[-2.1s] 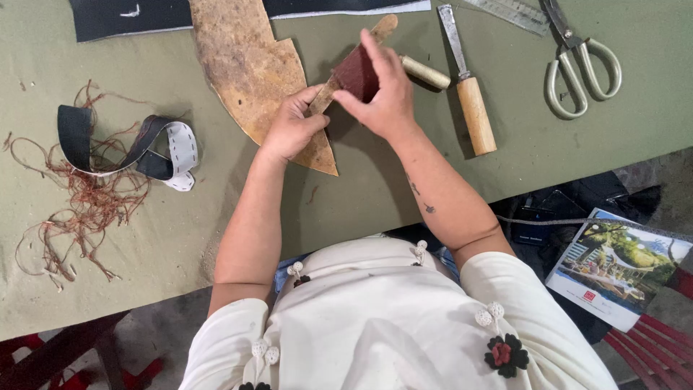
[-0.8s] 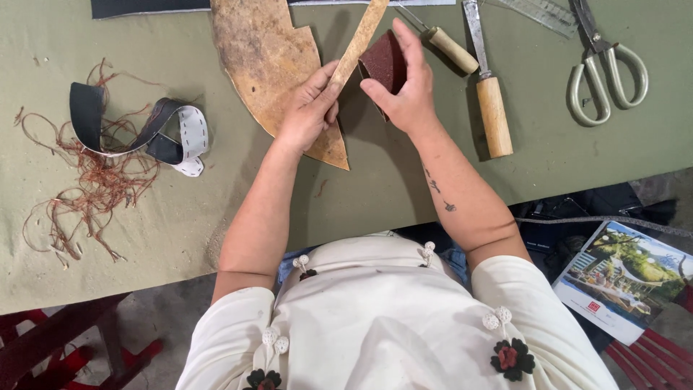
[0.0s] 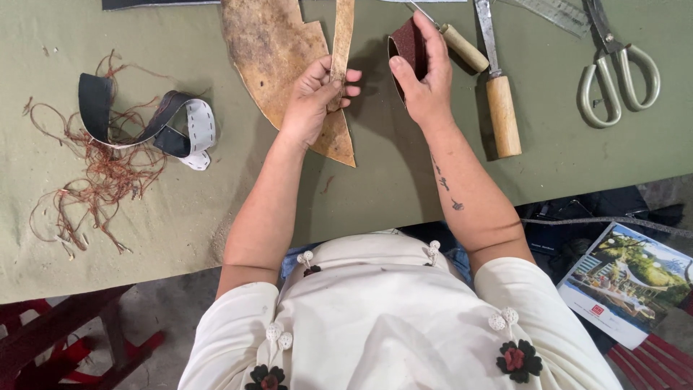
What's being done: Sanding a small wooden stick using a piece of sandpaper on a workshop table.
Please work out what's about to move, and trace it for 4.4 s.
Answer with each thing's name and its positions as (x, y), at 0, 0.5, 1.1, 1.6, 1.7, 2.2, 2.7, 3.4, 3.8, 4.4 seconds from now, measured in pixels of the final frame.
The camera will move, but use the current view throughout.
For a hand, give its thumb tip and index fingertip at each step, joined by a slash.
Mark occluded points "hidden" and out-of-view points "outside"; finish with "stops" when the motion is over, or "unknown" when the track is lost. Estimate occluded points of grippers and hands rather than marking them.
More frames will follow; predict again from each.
thin flat wooden stick: (342, 39) (337, 41) (331, 46) (335, 39) (336, 37) (281, 43) (329, 45) (371, 59) (364, 53) (364, 53)
folded dark red sandpaper: (407, 52) (405, 65) (408, 61) (409, 58) (416, 55) (406, 53) (400, 52) (403, 44) (386, 59) (393, 49)
left hand: (341, 78)/(345, 64) (336, 87)/(342, 53) (332, 68)/(337, 63) (340, 82)/(340, 59) (339, 79)/(334, 65) (301, 58)/(306, 49) (317, 61)/(351, 53) (346, 84)/(359, 68) (340, 79)/(357, 64) (340, 80)/(359, 64)
right hand: (396, 59)/(416, 16) (430, 43)/(394, 26) (437, 37)/(398, 24) (443, 41)/(397, 23) (447, 39)/(411, 15) (392, 64)/(415, 17) (384, 72)/(416, 18) (384, 58)/(413, 13) (365, 74)/(387, 32) (375, 64)/(393, 26)

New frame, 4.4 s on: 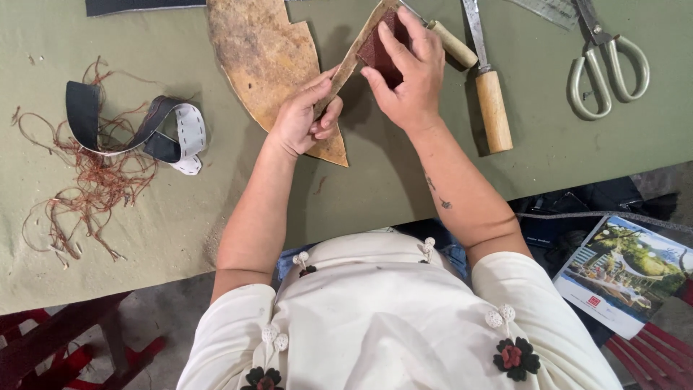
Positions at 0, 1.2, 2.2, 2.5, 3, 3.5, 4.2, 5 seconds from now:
thin flat wooden stick: (353, 54) (319, 56) (339, 51) (350, 49) (349, 59) (352, 61) (379, 49) (372, 40)
folded dark red sandpaper: (381, 50) (409, 58) (373, 75) (357, 85) (369, 72) (405, 75) (433, 48) (373, 62)
left hand: (330, 82)/(348, 65) (329, 84)/(334, 88) (333, 89)/(334, 93) (340, 89)/(350, 76) (342, 95)/(344, 100) (343, 95)/(348, 102) (342, 93)/(352, 101) (328, 76)/(339, 63)
right hand: (364, 65)/(380, 27) (436, 46)/(397, 27) (382, 62)/(392, 23) (370, 72)/(367, 38) (358, 93)/(373, 29) (424, 67)/(381, 33) (456, 34)/(422, 13) (354, 86)/(375, 35)

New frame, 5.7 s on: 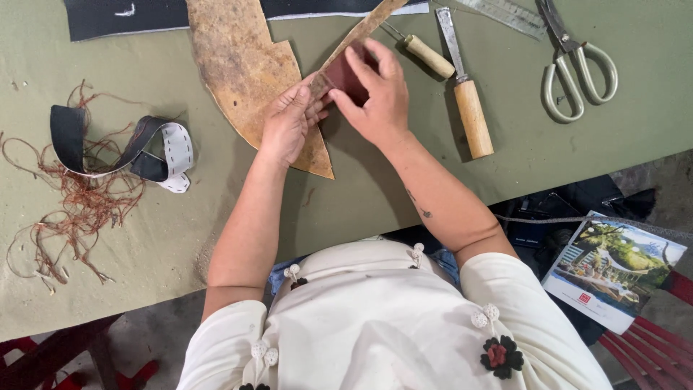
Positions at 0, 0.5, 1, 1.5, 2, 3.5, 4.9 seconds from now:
folded dark red sandpaper: (346, 76) (333, 89) (337, 86) (341, 79) (345, 72) (339, 77) (337, 81)
right hand: (332, 93)/(347, 51) (320, 110)/(331, 66) (328, 102)/(335, 63) (330, 96)/(342, 58) (334, 92)/(345, 53) (327, 98)/(330, 67) (327, 100)/(328, 68)

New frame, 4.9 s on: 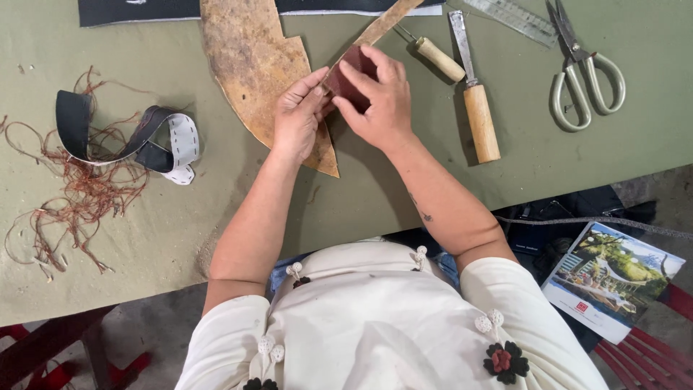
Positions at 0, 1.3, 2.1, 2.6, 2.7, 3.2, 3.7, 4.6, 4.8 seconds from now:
thin flat wooden stick: (368, 38) (364, 42) (367, 40) (366, 43) (368, 40) (367, 37) (368, 38) (354, 35) (360, 34)
folded dark red sandpaper: (349, 79) (352, 77) (352, 73) (364, 65) (350, 77) (353, 72) (364, 67) (354, 76) (359, 72)
right hand: (337, 98)/(341, 66) (339, 95)/(345, 60) (336, 94)/(344, 57) (352, 79)/(361, 50) (337, 95)/(344, 60) (340, 93)/(347, 59) (349, 85)/(361, 54) (340, 94)/(347, 62) (346, 90)/(356, 59)

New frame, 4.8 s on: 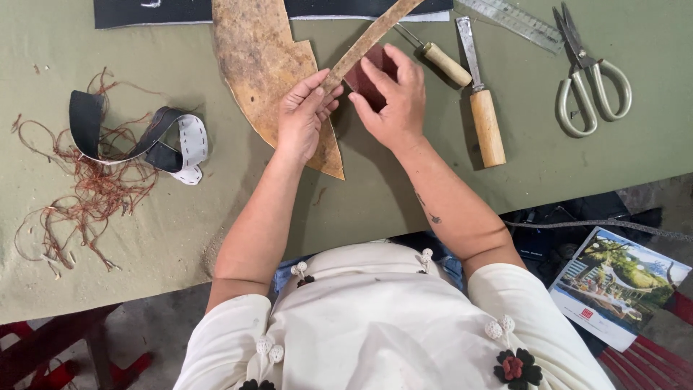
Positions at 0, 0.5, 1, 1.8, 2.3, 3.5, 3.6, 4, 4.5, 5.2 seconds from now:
thin flat wooden stick: (367, 39) (373, 40) (382, 41) (356, 67) (332, 79) (325, 77) (330, 73) (321, 81) (306, 90) (299, 92)
folded dark red sandpaper: (366, 76) (391, 71) (411, 85) (379, 90) (363, 85) (344, 92) (350, 88) (343, 96) (349, 84) (350, 82)
left hand: (322, 89)/(327, 72) (319, 88)/(324, 72) (317, 89)/(322, 74) (342, 103)/(347, 94) (314, 83)/(331, 66) (302, 80)/(329, 64) (307, 80)/(330, 65) (320, 84)/(317, 93) (305, 80)/(326, 65) (301, 80)/(321, 63)
right hand: (353, 93)/(364, 63) (383, 81)/(401, 38) (444, 71)/(393, 50) (408, 68)/(357, 60) (352, 98)/(370, 57) (335, 108)/(342, 73) (340, 101)/(350, 65) (332, 114)/(337, 78) (338, 103)/(349, 64) (338, 100)/(352, 60)

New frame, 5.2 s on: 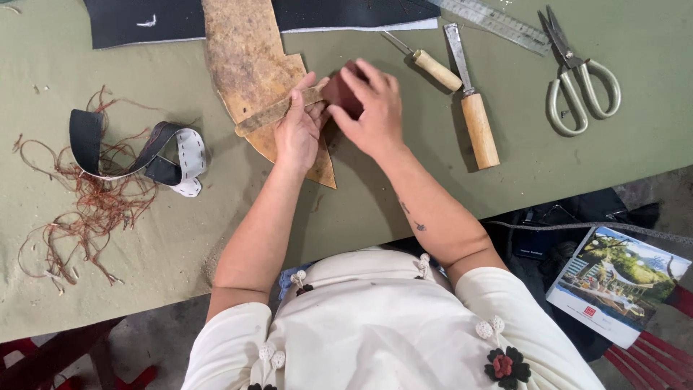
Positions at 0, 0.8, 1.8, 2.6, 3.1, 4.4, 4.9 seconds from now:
thin flat wooden stick: (292, 103) (290, 105) (293, 104) (278, 112) (266, 113) (263, 106) (257, 109)
folded dark red sandpaper: (342, 91) (350, 85) (362, 77) (362, 96) (354, 102) (346, 104) (343, 98)
left hand: (294, 91)/(313, 74) (292, 91)/(313, 75) (291, 91)/(312, 76) (310, 96)/(319, 82) (316, 98)/(318, 86) (290, 92)/(316, 81) (292, 91)/(303, 73)
right hand: (331, 109)/(343, 70) (339, 101)/(352, 67) (352, 92)/(366, 59) (376, 80)/(352, 61) (372, 81)/(375, 52) (328, 140)/(340, 84) (336, 128)/(341, 74)

